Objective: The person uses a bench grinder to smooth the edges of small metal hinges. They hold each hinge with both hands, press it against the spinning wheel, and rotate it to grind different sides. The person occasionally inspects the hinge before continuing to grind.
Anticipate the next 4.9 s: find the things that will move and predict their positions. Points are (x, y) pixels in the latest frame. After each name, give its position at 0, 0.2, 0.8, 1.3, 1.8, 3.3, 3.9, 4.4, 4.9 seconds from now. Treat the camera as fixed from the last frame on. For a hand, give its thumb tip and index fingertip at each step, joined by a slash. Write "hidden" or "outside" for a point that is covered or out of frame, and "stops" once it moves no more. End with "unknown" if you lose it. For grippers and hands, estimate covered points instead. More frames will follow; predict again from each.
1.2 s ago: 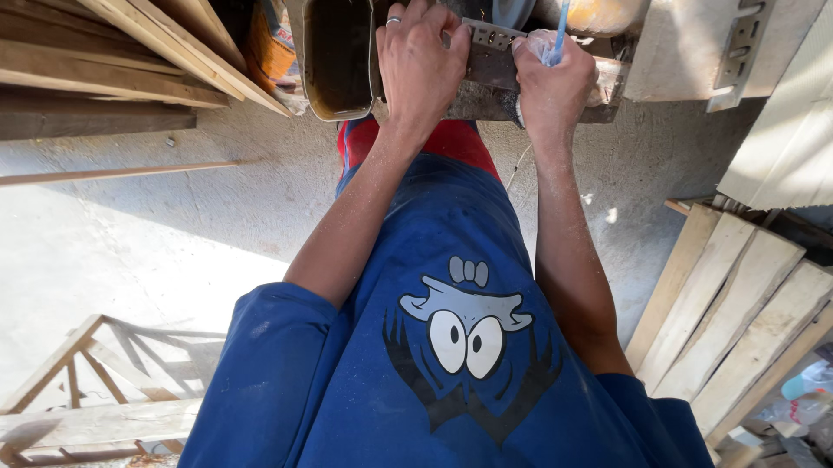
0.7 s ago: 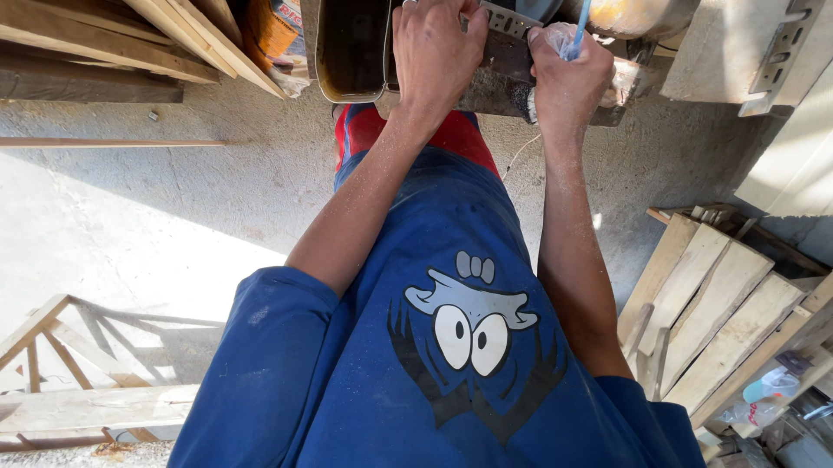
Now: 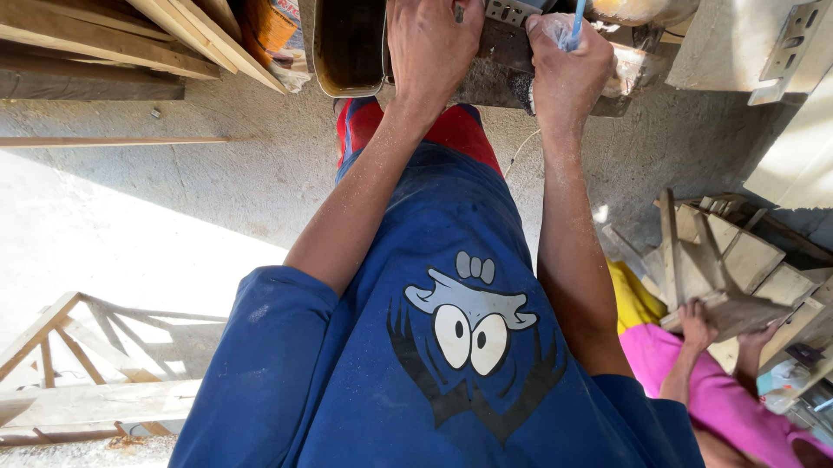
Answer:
slotted metal hinge plate: (505, 13) (517, 15) (549, 27) (558, 30) (542, 24) (536, 25) (545, 23) (555, 30) (520, 19)
blue-handled brush with white rag: (570, 39) (581, 42) (607, 56) (615, 59) (595, 59) (591, 55) (598, 48) (605, 63) (570, 51)
left hand: outside/(462, 6) (488, 2)/(480, 7) (530, 11)/(519, 12) (538, 15)/(527, 19) (519, 12)/(509, 12) (499, 11)/(490, 19) (526, 13)/(511, 18) (535, 18)/(519, 23) (496, 4)/(481, 7)
right hand: (537, 23)/(537, 34) (547, 24)/(547, 40) (579, 35)/(579, 50) (588, 34)/(589, 51) (568, 43)/(566, 45) (568, 57)/(567, 31) (583, 44)/(585, 31) (582, 53)/(591, 41) (547, 49)/(556, 30)

